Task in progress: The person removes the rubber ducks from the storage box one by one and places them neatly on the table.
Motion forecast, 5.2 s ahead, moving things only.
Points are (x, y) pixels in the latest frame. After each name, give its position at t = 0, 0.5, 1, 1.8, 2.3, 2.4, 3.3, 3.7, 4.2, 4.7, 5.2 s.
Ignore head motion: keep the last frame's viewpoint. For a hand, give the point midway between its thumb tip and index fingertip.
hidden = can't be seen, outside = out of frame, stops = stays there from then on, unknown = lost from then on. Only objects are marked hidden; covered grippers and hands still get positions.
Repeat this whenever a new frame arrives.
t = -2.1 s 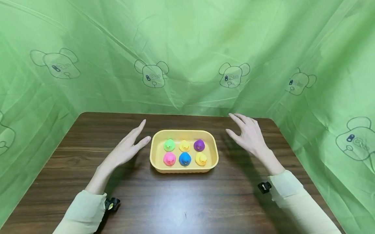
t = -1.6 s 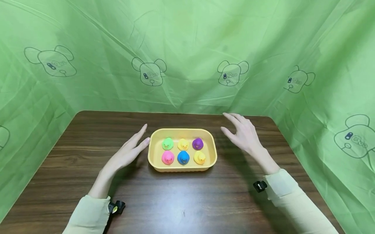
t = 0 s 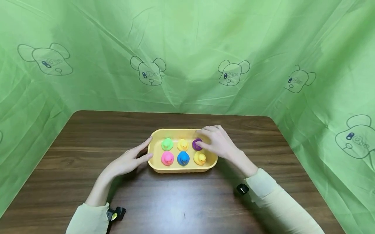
purple rubber duck: (197, 144) (198, 144) (198, 145) (198, 144) (200, 142) (201, 141) (209, 133) (214, 131) (221, 132) (224, 133) (224, 135)
right hand: (195, 139) (195, 144) (195, 147) (195, 145) (198, 143) (198, 142) (207, 134) (213, 132) (220, 132) (223, 134) (223, 136)

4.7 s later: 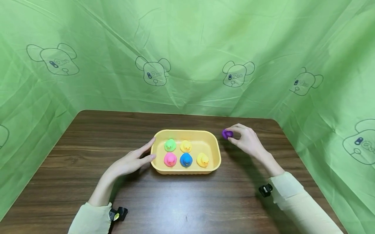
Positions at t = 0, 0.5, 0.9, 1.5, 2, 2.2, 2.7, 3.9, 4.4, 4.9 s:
right hand: (226, 135) (226, 138) (225, 139) (225, 140) (225, 140) (225, 140) (225, 140) (223, 133) (214, 138) (208, 146)

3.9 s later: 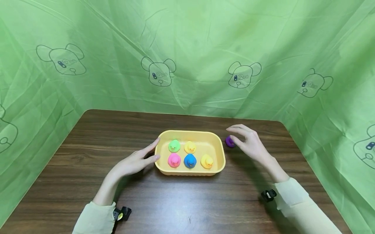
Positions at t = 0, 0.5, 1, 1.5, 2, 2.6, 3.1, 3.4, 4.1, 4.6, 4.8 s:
yellow rubber duck: (207, 162) (207, 162) (207, 162) (207, 162) (207, 161) (207, 161) (208, 162) (208, 161) (216, 150) (228, 143) (231, 143)
right hand: (228, 134) (219, 140) (212, 147) (208, 157) (207, 163) (207, 164) (207, 166) (207, 164) (215, 153) (228, 146) (231, 145)

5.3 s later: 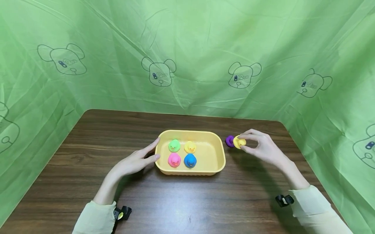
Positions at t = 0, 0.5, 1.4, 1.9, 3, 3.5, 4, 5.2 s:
yellow rubber duck: (239, 142) (247, 142) stops
right hand: (240, 144) (247, 143) (248, 141) (246, 141) (249, 133) (240, 130) (231, 129) (201, 140)

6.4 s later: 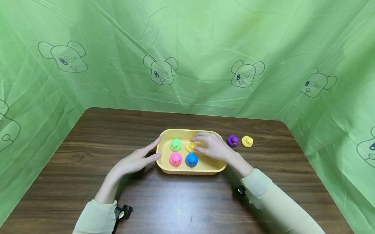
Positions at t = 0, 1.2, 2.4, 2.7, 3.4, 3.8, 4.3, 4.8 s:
yellow rubber duck: (191, 146) (191, 147) (192, 145) (193, 144) (199, 141) (205, 138) (215, 137) (225, 135)
right hand: (191, 146) (191, 148) (191, 145) (192, 144) (199, 142) (205, 139) (215, 136) (226, 135)

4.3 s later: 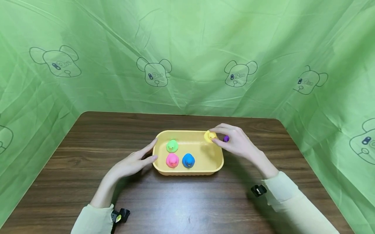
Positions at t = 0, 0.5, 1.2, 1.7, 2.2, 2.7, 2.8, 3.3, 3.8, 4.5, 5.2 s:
yellow rubber duck: (210, 136) (220, 135) (233, 135) (242, 135) (252, 135) (257, 136) (258, 136) (259, 138) (260, 139) stops
right hand: (210, 136) (221, 135) (235, 135) (245, 135) (255, 135) (260, 136) (260, 136) (262, 138) (262, 139) stops

